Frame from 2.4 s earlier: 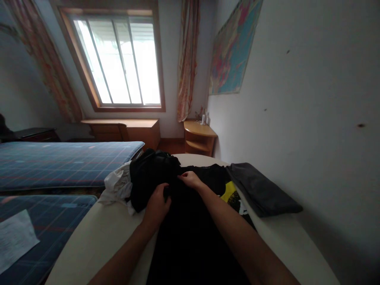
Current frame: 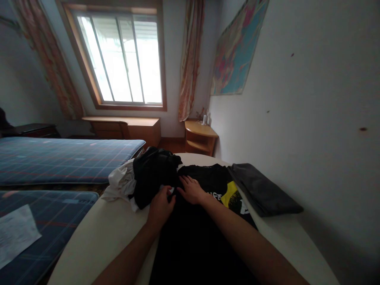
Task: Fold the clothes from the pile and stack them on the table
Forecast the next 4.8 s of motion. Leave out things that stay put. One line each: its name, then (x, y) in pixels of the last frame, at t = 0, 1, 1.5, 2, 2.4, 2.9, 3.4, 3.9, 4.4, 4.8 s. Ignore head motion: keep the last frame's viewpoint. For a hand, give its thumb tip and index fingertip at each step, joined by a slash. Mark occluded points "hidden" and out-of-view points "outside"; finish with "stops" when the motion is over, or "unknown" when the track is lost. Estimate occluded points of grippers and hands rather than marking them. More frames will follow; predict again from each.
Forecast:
black T-shirt with yellow and white print: (197, 217) (197, 214) (197, 215) (204, 215) (215, 215) (215, 217) (213, 215) (211, 211) (215, 213) (217, 219)
left hand: (173, 196)/(172, 190) (171, 197)/(176, 190) (174, 195)/(179, 190) (184, 198)/(188, 192) (199, 212)/(208, 207) (198, 229)/(207, 216) (201, 227)/(203, 212) (200, 233)/(206, 213) (200, 233)/(200, 225) (200, 238)/(200, 220)
right hand: (178, 187)/(179, 177) (180, 169)/(178, 163) (183, 167)/(180, 166) (188, 165)/(186, 164) (195, 169)/(195, 168) (196, 173)/(195, 169) (193, 173)/(193, 164) (193, 162)/(193, 164) (199, 167)/(201, 166) (195, 186)/(199, 179)

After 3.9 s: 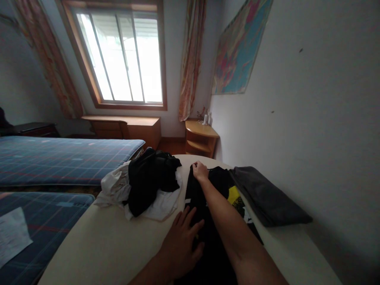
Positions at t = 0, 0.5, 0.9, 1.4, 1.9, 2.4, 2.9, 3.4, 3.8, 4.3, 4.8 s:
black T-shirt with yellow and white print: (211, 219) (216, 222) (217, 229) (216, 226) (210, 217) (209, 227) (210, 241) (215, 245) (219, 259) outside outside
left hand: (199, 246)/(206, 223) (199, 247)/(199, 236) (199, 252)/(199, 230) (194, 246)/(195, 221) (189, 224)/(189, 206) outside/(173, 267) outside outside outside outside outside
right hand: (193, 165)/(193, 166) (199, 170)/(201, 169) (194, 192)/(198, 183) (196, 190)/(193, 182) (193, 179)/(192, 173) (192, 191)/(193, 185) (196, 194)/(193, 191) (205, 203)/(201, 191) (229, 269)/(224, 265) outside outside

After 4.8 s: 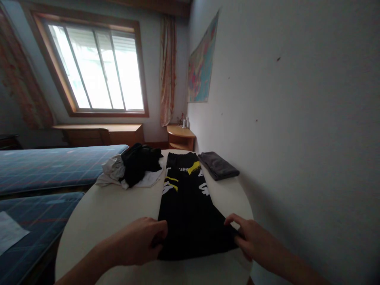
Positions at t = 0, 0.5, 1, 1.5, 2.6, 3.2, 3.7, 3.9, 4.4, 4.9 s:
black T-shirt with yellow and white print: (187, 198) (187, 200) (187, 197) (186, 198) (186, 199) (187, 199) (186, 198) (186, 197) (185, 190) (185, 186)
left hand: (154, 248)/(161, 245) (177, 245)/(195, 244) (180, 251)/(190, 248) (192, 202)/(200, 193) (190, 194)/(195, 195) (191, 191)/(195, 192) (190, 192)/(194, 193) (192, 189)/(192, 192) (180, 180)/(184, 181) (177, 194)/(182, 193)
right hand: (237, 240)/(224, 229) (218, 260)/(207, 254) (219, 261)/(210, 253) (218, 253)/(214, 253) (211, 255)/(205, 253) (207, 267)/(204, 250) (199, 256)/(197, 258) (201, 253)/(190, 258) (188, 178)/(189, 184) (178, 166)/(178, 167)

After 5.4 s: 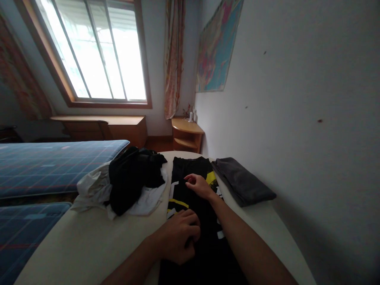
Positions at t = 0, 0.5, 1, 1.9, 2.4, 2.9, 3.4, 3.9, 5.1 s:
black T-shirt with yellow and white print: (197, 215) (198, 216) (199, 217) (197, 206) (198, 204) (198, 204) (198, 206) (200, 212) (199, 213)
left hand: (189, 246)/(195, 244) (195, 258)/(202, 259) (197, 259)/(207, 263) (192, 222)/(193, 201) (188, 215)/(189, 197) (191, 214)/(189, 197) (190, 214)/(189, 196) (187, 216)/(192, 198) (207, 230)/(214, 234)
right hand: (187, 184)/(185, 180) (188, 185)/(186, 178) (191, 183)/(188, 178) (179, 164)/(180, 158) (182, 156)/(181, 156) (173, 165)/(175, 165) (173, 165)/(175, 160) (203, 178)/(195, 179) (202, 181)/(198, 181)

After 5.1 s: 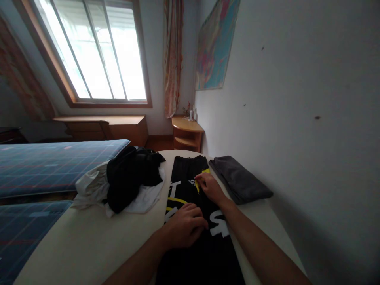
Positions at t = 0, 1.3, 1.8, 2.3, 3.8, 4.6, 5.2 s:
left hand: (202, 227)/(208, 231) outside unknown
right hand: (198, 180)/(195, 180) (196, 182)/(194, 183) (196, 183)/(194, 184) (194, 185)/(191, 181) (189, 161)/(194, 158) (186, 192)/(186, 181) (187, 191)/(189, 178)

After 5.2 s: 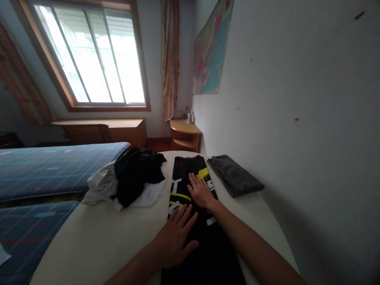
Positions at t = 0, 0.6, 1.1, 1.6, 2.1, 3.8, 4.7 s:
black T-shirt with yellow and white print: (193, 209) (196, 232) (198, 237) (198, 232) (198, 231) (203, 263) (197, 205)
left hand: (196, 245)/(199, 216) outside outside outside outside outside (184, 171)/(189, 168)
right hand: (188, 186)/(189, 175) outside/(205, 264) outside outside outside outside (208, 174)/(200, 174)

